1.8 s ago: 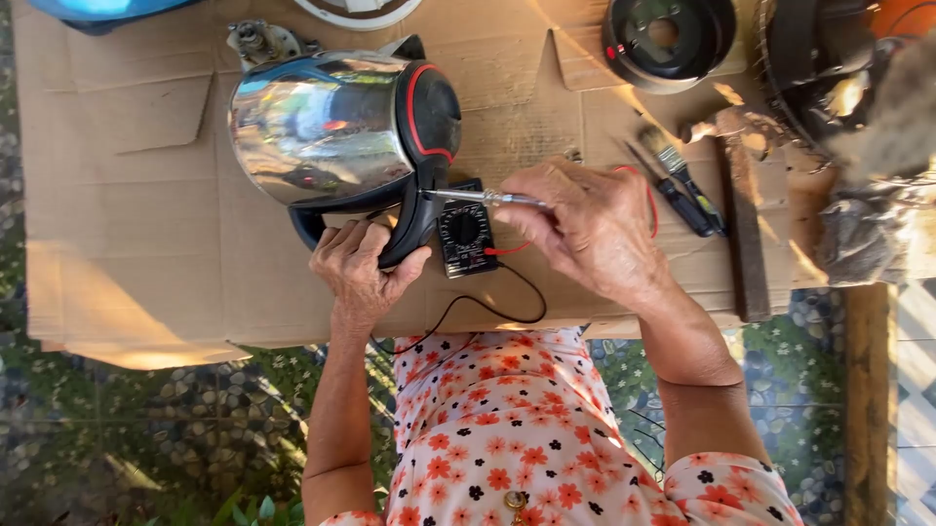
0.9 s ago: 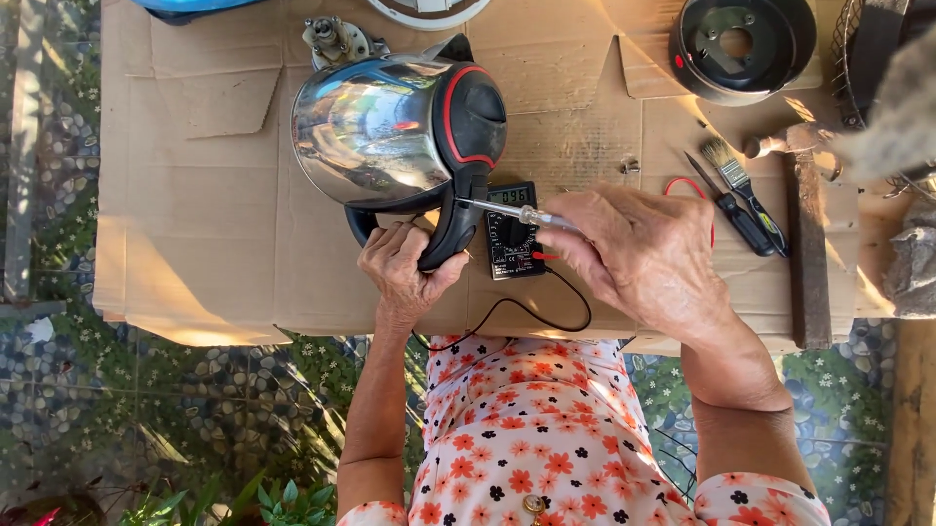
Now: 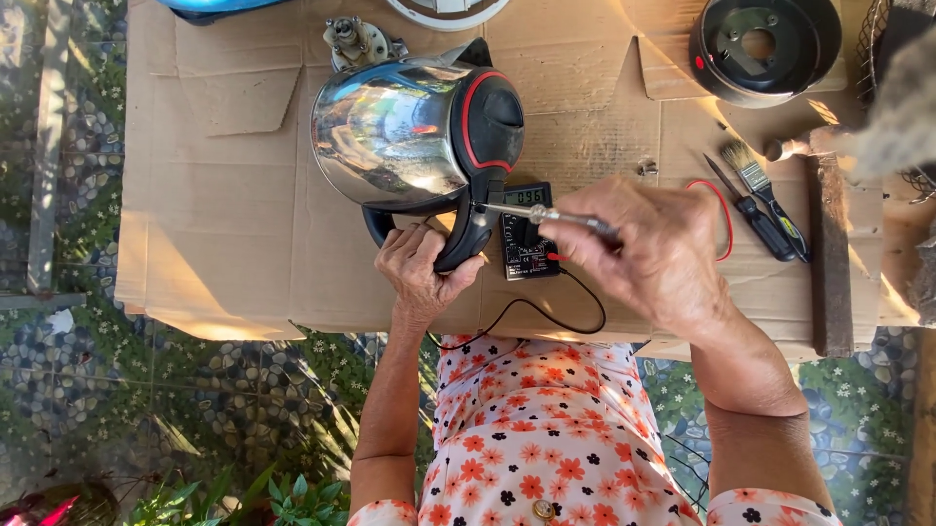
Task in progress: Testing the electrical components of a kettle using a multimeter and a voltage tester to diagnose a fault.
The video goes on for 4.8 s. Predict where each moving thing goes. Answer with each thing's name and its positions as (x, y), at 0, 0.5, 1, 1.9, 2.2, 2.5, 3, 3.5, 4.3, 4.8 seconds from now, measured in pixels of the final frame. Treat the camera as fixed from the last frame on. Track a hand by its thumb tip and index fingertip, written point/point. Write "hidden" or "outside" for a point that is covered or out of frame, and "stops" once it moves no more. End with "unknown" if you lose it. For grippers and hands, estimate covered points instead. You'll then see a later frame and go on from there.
clear voltage tester screwdriver: (547, 215) (553, 213) (550, 222) (558, 229) (556, 234) (557, 232) (558, 232) (551, 245) (545, 234) (538, 234)
right hand: (556, 222)/(562, 210) (553, 227)/(572, 205) (553, 234)/(578, 218) (565, 244)/(583, 211) (562, 248)/(576, 217) (571, 244)/(578, 221) (565, 231)/(576, 215) (560, 244)/(589, 251) (533, 242)/(582, 239) (532, 239)/(569, 237)

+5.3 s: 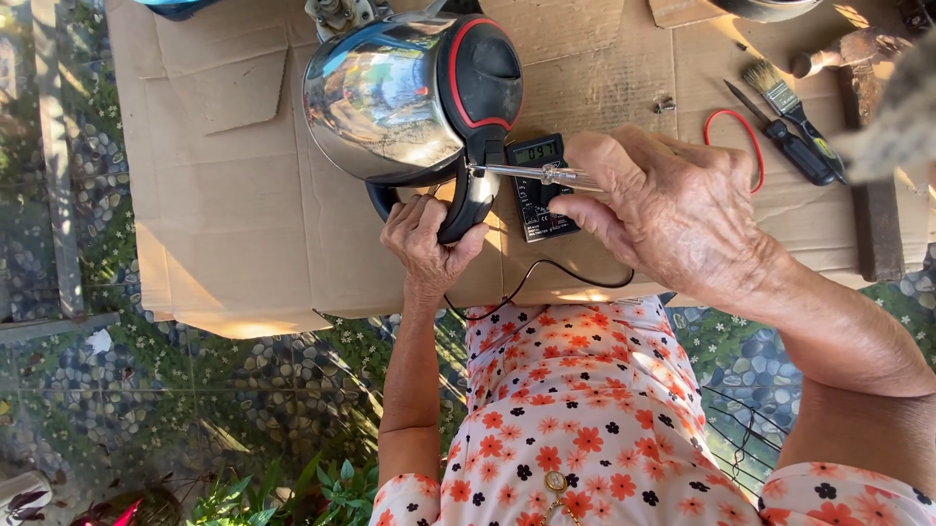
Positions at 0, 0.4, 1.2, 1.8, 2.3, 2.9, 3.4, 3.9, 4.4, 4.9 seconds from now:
clear voltage tester screwdriver: (559, 175) (563, 181) (551, 181) (540, 182) (545, 179) (561, 172) (558, 185) (570, 179) (564, 186) (583, 195)
right hand: (555, 199)/(577, 151) (568, 186)/(578, 157) (643, 178)/(574, 177) (619, 163)/(585, 189) (574, 157)/(582, 181) (575, 174)/(598, 155) (548, 209)/(580, 162) (583, 181)/(597, 152) (607, 195)/(593, 189) (583, 205)/(610, 182)

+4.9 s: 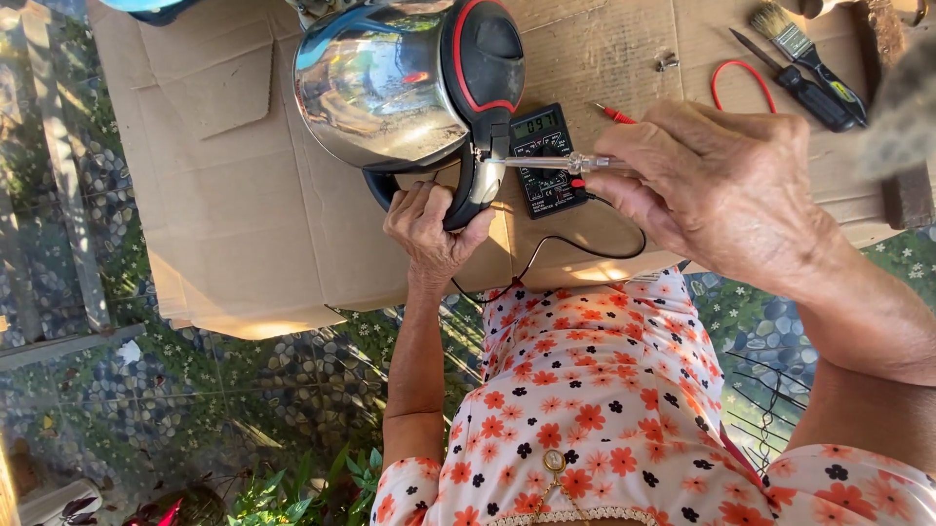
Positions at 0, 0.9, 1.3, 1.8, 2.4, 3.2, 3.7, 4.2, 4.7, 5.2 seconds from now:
stainless steel electric kettle: (409, 88) (407, 91) (406, 91) (402, 86) (411, 66) (419, 81) (419, 77) (403, 63) (412, 77) (415, 83)
clear voltage tester screwdriver: (581, 164) (552, 162) (547, 170) (549, 162) (586, 152) (542, 155) (520, 133) (498, 88) (469, 110) (485, 126)
left hand: (492, 203)/(447, 213) (490, 208)/(444, 216) (490, 214)/(445, 216) (466, 215)/(432, 205) (388, 188)/(376, 206) (403, 199)/(393, 206) (407, 199)/(397, 195) (396, 178)/(382, 186) (411, 198)/(393, 190) (415, 203)/(397, 194)
right hand: (581, 174)/(608, 147) (640, 147)/(576, 149) (537, 194)/(570, 148) (551, 186)/(568, 148) (606, 173)/(610, 146) (562, 174)/(557, 152) (559, 129)/(534, 126) (570, 67)/(512, 60) (479, 106)/(536, 95) (470, 141)/(537, 106)

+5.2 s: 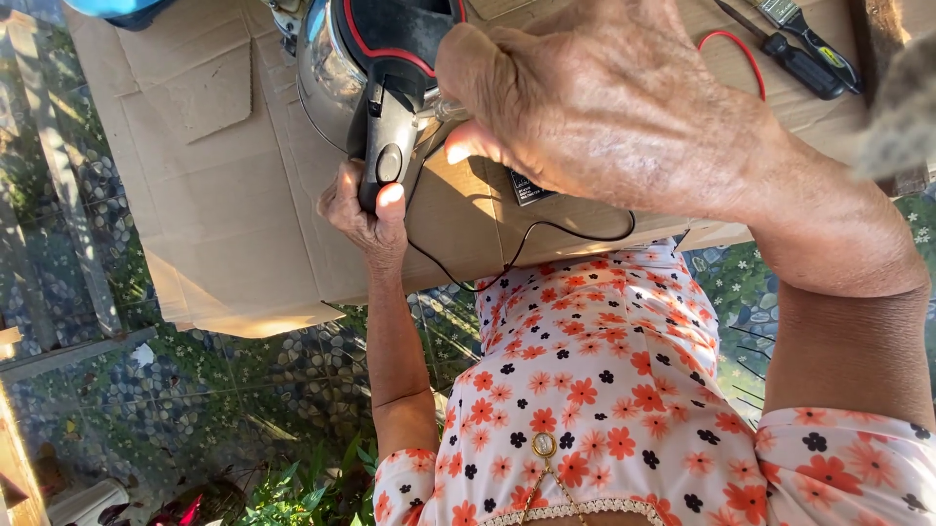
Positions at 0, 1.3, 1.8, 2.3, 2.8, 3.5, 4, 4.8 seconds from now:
stainless steel electric kettle: (385, 69) (382, 74) (380, 78) (381, 74) (378, 69) (302, 88) (148, 99) (370, 15)
clear voltage tester screwdriver: (446, 108) (459, 125) (467, 124) (489, 118) (487, 124) (702, 57) (640, 98) (657, 106)
left hand: (391, 191)/(377, 183) (394, 192)/(376, 186) (396, 192)/(376, 188) (398, 189)/(382, 185) (395, 193)/(381, 187) (255, 168)/(309, 174) (103, 240)/(179, 196) unknown
right hand: (433, 124)/(495, 84) (490, 112)/(482, 124) (468, 129)/(494, 108) (483, 139)/(559, 107) (480, 137)/(553, 122) (724, 72)/(728, 57) (646, 104)/(649, 94) (661, 114)/(668, 108)

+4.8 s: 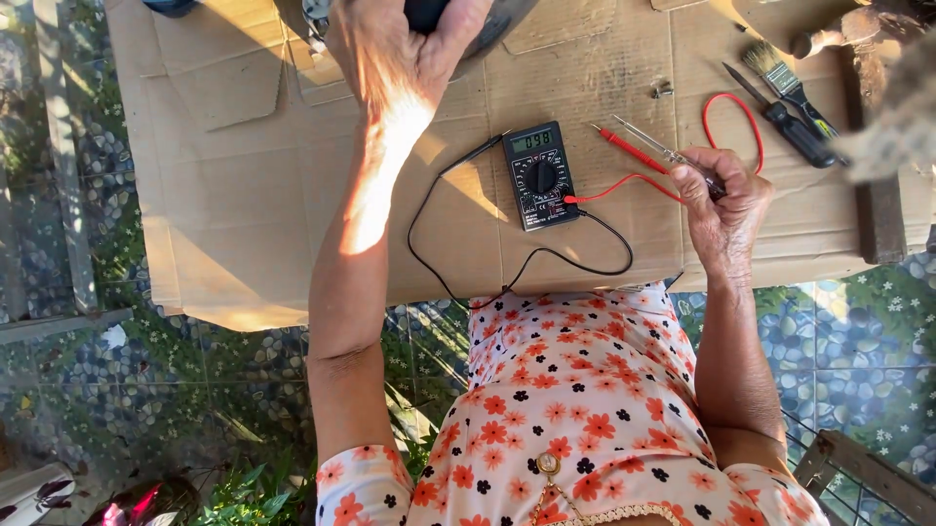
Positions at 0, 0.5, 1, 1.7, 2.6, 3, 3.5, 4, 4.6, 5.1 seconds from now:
stainless steel electric kettle: (424, 38) (524, 15) (464, 38) (446, 48) (492, 36) (493, 38) (487, 27) (488, 36) (456, 19) (394, 38)
clear voltage tester screwdriver: (674, 156) (672, 164) (644, 163) (661, 144) (650, 139) (703, 188) (717, 188) (713, 192) (716, 186) (621, 63)
right hand: (678, 164)/(684, 159) (676, 173)/(682, 165) (648, 171)/(652, 167) (664, 151)/(669, 147) (657, 152)/(666, 141) (707, 203)/(720, 194) (718, 203)/(728, 202) (715, 202)/(723, 197) (718, 200)/(724, 191) (632, 90)/(643, 64)

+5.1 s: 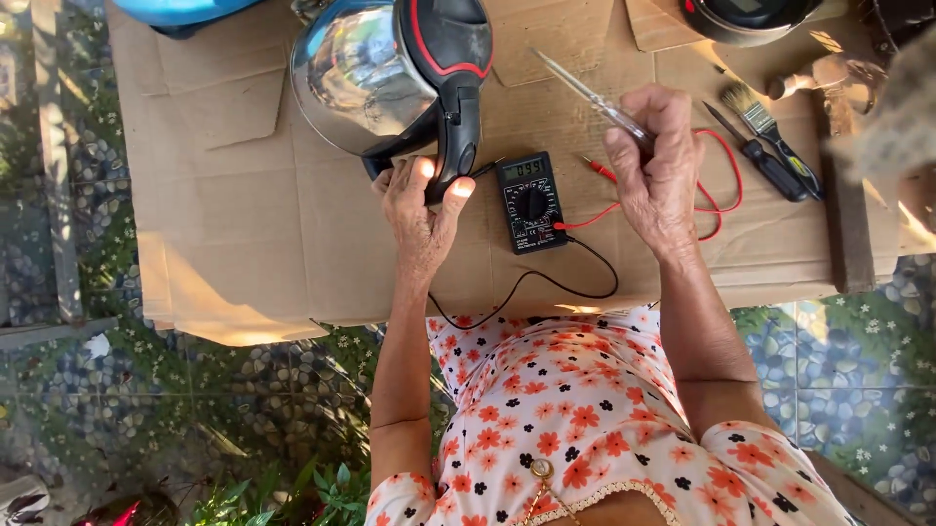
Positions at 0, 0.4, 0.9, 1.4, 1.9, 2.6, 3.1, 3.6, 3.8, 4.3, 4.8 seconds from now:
stainless steel electric kettle: (390, 76) (386, 89) (410, 90) (417, 91) (424, 90) (428, 86) (435, 85) (457, 88) (441, 86) (427, 88) (425, 86)
clear voltage tester screwdriver: (604, 105) (580, 145) (586, 162) (582, 165) (586, 164) (586, 161) (591, 158) (600, 157) (594, 178) (581, 180) (576, 167)
left hand: (468, 183)/(446, 179) (475, 184)/(454, 179) (504, 200)/(476, 180) (505, 202)/(480, 180) (508, 204)/(484, 183) (511, 200)/(486, 178) (512, 193)/(484, 191) (526, 203)/(493, 190) (517, 203)/(488, 173) (506, 202)/(478, 188) (505, 201)/(479, 186)
right hand: (614, 130)/(624, 107) (584, 161)/(604, 143) (599, 175)/(613, 163) (601, 170)/(609, 161) (598, 170)/(608, 158) (599, 172)/(603, 155) (610, 164)/(619, 151) (580, 168)/(600, 144) (593, 189)/(605, 171) (587, 184)/(594, 171) (584, 170)/(596, 164)

